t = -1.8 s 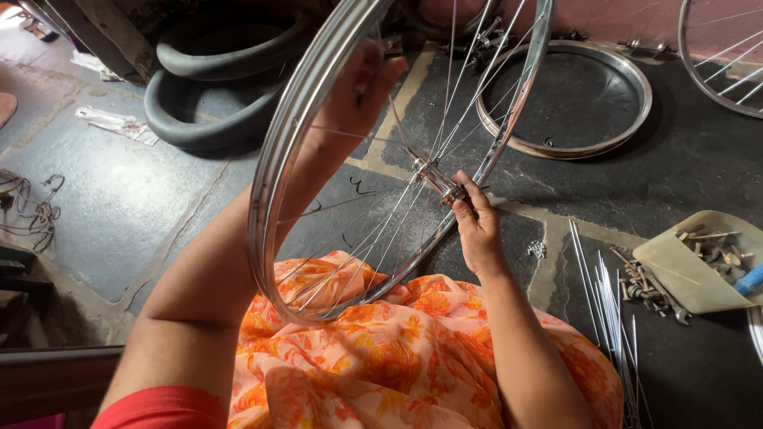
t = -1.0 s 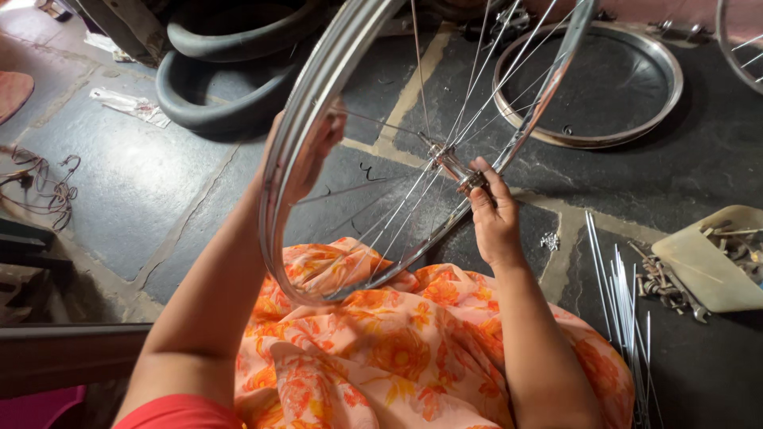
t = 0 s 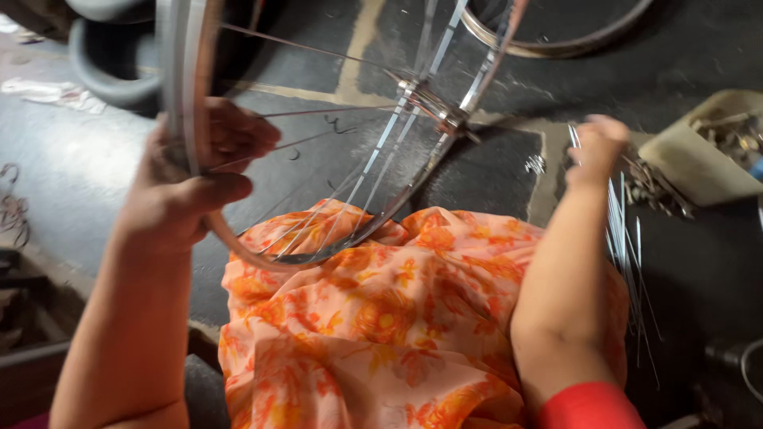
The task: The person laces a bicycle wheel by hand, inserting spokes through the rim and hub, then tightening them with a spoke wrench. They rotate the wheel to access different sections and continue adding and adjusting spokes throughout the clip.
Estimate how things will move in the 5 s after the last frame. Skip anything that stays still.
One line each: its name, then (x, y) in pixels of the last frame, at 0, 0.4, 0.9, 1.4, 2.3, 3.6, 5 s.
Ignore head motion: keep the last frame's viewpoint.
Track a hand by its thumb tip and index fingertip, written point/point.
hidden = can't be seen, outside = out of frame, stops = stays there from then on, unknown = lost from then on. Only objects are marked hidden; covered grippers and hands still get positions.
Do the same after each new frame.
partly laced silver bicycle wheel: (358, 83) (348, 83) (341, 79) (343, 76) (392, 104) (351, 130) (355, 122)
thin steel spoke: (317, 112) (302, 106) (277, 84) hidden hidden hidden hidden
left hand: (239, 192)/(238, 119) (236, 183)/(233, 112) (223, 154)/(221, 89) (314, 139)/(303, 69) (453, 167)/(455, 171) (430, 159)/(451, 145) (431, 150)/(447, 138)
right hand: (590, 119)/(594, 110) (529, 158)/(525, 155) (538, 141)/(535, 138) (460, 215)/(455, 207) (409, 329)/(411, 320) (415, 210)/(397, 203) (412, 194)/(406, 186)

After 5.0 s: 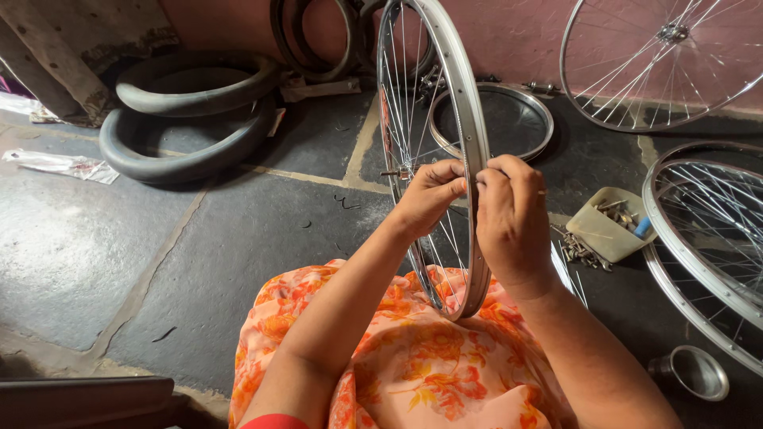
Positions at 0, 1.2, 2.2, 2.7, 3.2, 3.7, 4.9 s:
right hand: (481, 183)/(483, 174) (481, 183)/(484, 175) (487, 210)/(469, 186) (489, 261)/(513, 222) (464, 291)/(484, 259) (465, 292)/(484, 260) (454, 297)/(483, 266)

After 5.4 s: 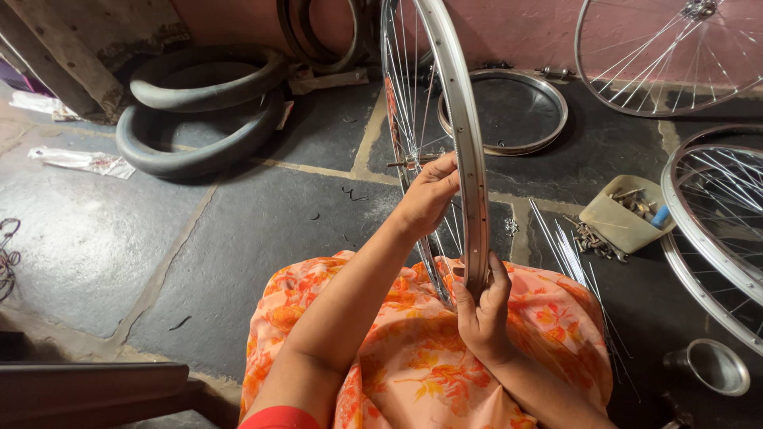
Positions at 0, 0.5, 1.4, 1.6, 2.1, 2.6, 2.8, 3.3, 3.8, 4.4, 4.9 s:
partly laced silver bicycle wheel: (435, 145) (415, 139) (416, 145) (418, 139) (411, 133) (396, 123) (392, 125) (391, 126) (416, 129) (394, 144) (396, 151)
thin steel spoke: hidden hidden hidden (592, 266) (608, 152) (513, 167) (496, 167) (485, 169) (463, 177) (453, 160) (379, 153)
left hand: (468, 172)/(479, 164) (420, 177)/(399, 130) (372, 220)/(352, 164) (364, 211)/(355, 146) (335, 193)/(333, 124) (298, 172)/(289, 100) (293, 171)/(282, 98) (296, 179)/(283, 106) (331, 199)/(319, 127) (359, 148)/(364, 145) (341, 135)/(342, 138)
right hand: (459, 287)/(490, 257) (399, 284)/(412, 236) (588, 286)/(596, 286) (610, 284)/(611, 287) (602, 199)/(598, 182) (526, 169)/(517, 164) (513, 170)/(505, 166) (502, 174)/(494, 170) (482, 169)/(476, 166) (446, 172)/(446, 149) (450, 174)/(450, 152)

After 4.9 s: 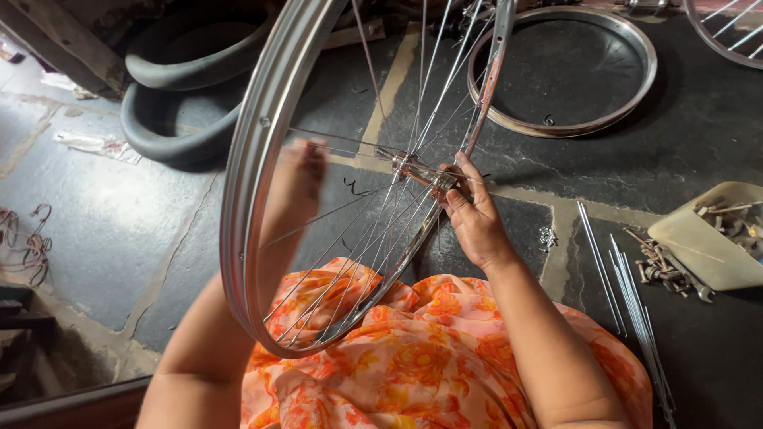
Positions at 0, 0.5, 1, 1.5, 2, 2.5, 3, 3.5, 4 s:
partly laced silver bicycle wheel: (381, 157) (384, 155) (381, 158) (376, 157) (373, 164) (354, 184) (348, 180) (335, 171) (347, 174)
thin steel spoke: (364, 156) (319, 132) (332, 128) (347, 94) (310, 185) (329, 184) (322, 183) (311, 168) hidden
left hand: (310, 137)/(314, 139) (243, 89)/(245, 86) (373, 25)/outside (316, 58)/(356, 33) (242, 226)/(264, 203) (254, 234)/(263, 190) (253, 227)/(264, 193) (238, 213)/(248, 175) (323, 203)/(330, 162)
right hand: (452, 191)/(457, 156) (447, 193)/(445, 163) (438, 200)/(439, 164) (436, 200)/(436, 165) (436, 202)/(441, 159) (581, 218)/(578, 207) (536, 240)/(550, 234) (538, 256)/(552, 242) (464, 267)/(454, 260)

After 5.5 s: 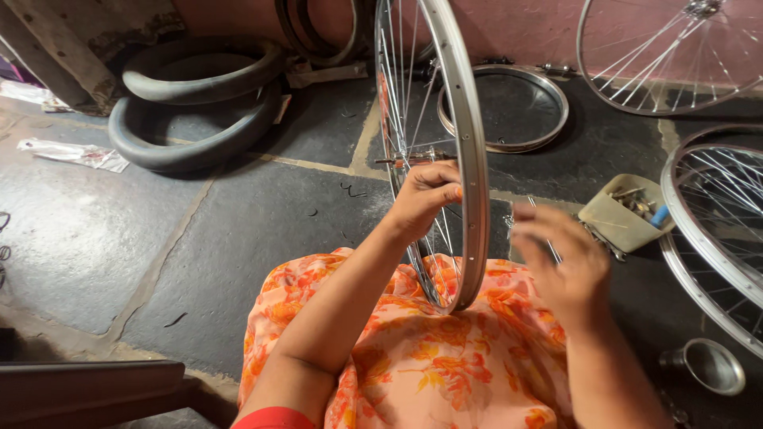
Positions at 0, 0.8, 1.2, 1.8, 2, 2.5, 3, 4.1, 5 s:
partly laced silver bicycle wheel: (432, 145) (425, 148) (426, 150) (420, 151) (424, 150) (419, 149) (413, 150) (414, 153) (403, 143)
left hand: (463, 191)/(467, 190) (464, 183)/(468, 179) (469, 183)/(475, 179) (457, 188)/(464, 187) (459, 186)/(471, 188) (448, 192)/(460, 184) (446, 193)/(452, 192) (458, 207)/(429, 161) (360, 263)/(366, 225)
right hand: (516, 241)/(519, 232) (469, 185)/(474, 189) (474, 186)/(477, 177) (475, 213)/(470, 187) (472, 255)/(506, 221) (447, 285)/(471, 258) (444, 287)/(462, 261) (412, 303)/(413, 262) (597, 296)/(606, 298)

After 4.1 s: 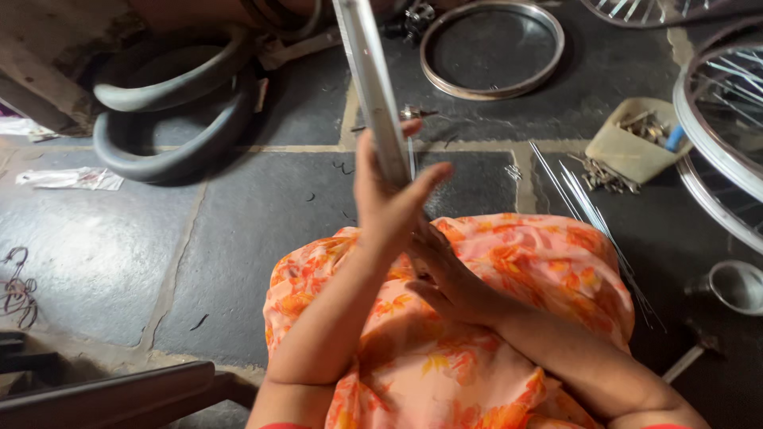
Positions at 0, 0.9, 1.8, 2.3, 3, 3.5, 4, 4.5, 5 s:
partly laced silver bicycle wheel: (387, 119) (376, 110) (371, 80) (361, 85) (369, 90) stops
thin steel spoke: hidden hidden (511, 91) (487, 101) (493, 102) (481, 105) stops
left hand: (442, 170)/(403, 125) (354, 244)/(352, 204) (286, 153)/(279, 107) (276, 167)/(264, 120) (287, 172)/(274, 125) (286, 176)/(270, 131) (287, 183)/(273, 133) stops
right hand: (414, 276)/(406, 235) (612, 234)/(623, 235) (569, 101)/(567, 102) (541, 110)/(536, 106) (550, 112)/(545, 108) (535, 112)/(530, 110) stops

